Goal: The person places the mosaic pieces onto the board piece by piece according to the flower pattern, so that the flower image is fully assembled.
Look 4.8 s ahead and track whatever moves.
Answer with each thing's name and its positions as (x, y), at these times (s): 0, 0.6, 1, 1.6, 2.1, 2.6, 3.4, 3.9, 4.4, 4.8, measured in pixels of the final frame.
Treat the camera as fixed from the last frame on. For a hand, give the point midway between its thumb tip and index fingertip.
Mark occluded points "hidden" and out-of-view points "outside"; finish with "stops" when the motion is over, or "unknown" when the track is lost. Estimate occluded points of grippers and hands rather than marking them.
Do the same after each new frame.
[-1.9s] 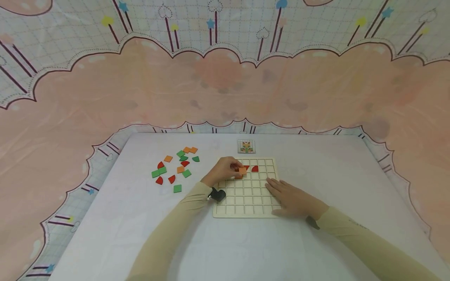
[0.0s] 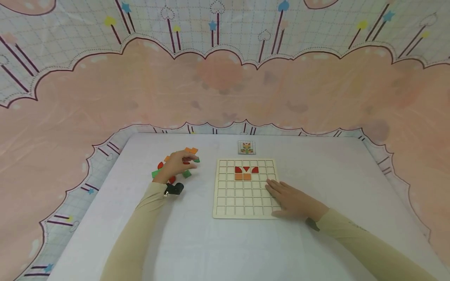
orange square tile: (181, 170) (181, 170) (181, 170) (181, 169) (192, 164) (218, 164) (246, 170) (255, 175) stops
left hand: (193, 163) (175, 169) (176, 170) (176, 170) (187, 164) (212, 164) (243, 170) (250, 176) stops

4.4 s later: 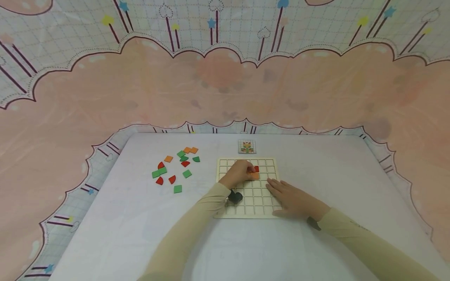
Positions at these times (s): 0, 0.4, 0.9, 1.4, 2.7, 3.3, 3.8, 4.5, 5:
orange square tile: (188, 150) (188, 150) (188, 150) hidden (188, 151) (195, 150) (227, 169) (248, 183) (248, 183)
left hand: (251, 176) (251, 176) (229, 165) (192, 147) (184, 151) (191, 151) (223, 169) (245, 184) (243, 184)

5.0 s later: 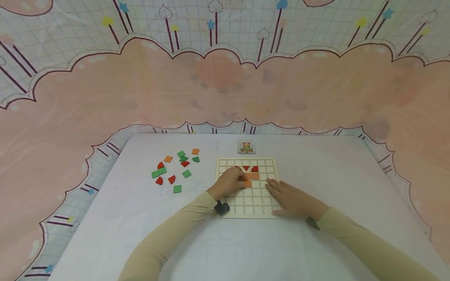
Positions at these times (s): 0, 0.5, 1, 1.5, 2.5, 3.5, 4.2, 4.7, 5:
green quarter-circle tile: (196, 159) (196, 159) (196, 159) (197, 160) (201, 163) (240, 174) (256, 183) stops
left hand: (243, 184) (221, 169) (192, 155) (193, 160) (196, 164) (236, 176) (252, 186) stops

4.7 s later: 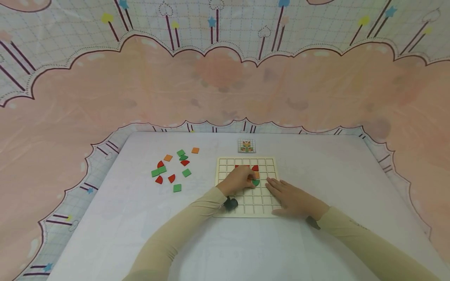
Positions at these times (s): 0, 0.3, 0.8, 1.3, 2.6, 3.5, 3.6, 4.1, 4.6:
left hand: (251, 184) (250, 184) (249, 183) (244, 180) (185, 173) (185, 173) (185, 173) (182, 171) (180, 158)

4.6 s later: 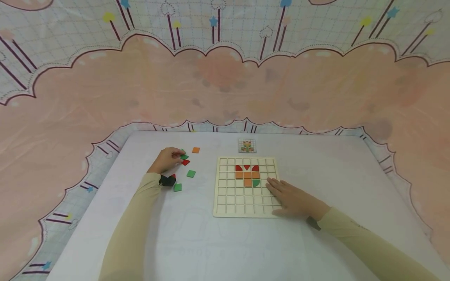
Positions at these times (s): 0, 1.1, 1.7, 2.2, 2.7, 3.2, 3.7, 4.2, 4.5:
green quarter-circle tile: (184, 157) (175, 166) (174, 165) (174, 165) (181, 161) (217, 170) (235, 180) (239, 182) (240, 182)
left hand: (180, 157) (172, 166) (171, 165) (170, 166) (177, 162) (212, 171) (230, 179) (235, 182) (236, 182)

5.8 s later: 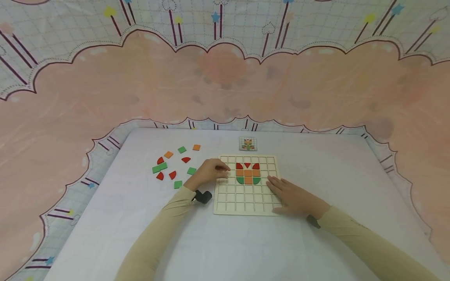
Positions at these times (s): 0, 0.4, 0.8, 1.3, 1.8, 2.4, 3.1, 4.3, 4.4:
green square tile: (191, 171) (192, 171) (192, 171) (193, 171) (213, 171) (245, 184) (249, 189) stops
left hand: (224, 174) (195, 169) (186, 171) (189, 172) (209, 173) (240, 186) (243, 190) (197, 162) (190, 160)

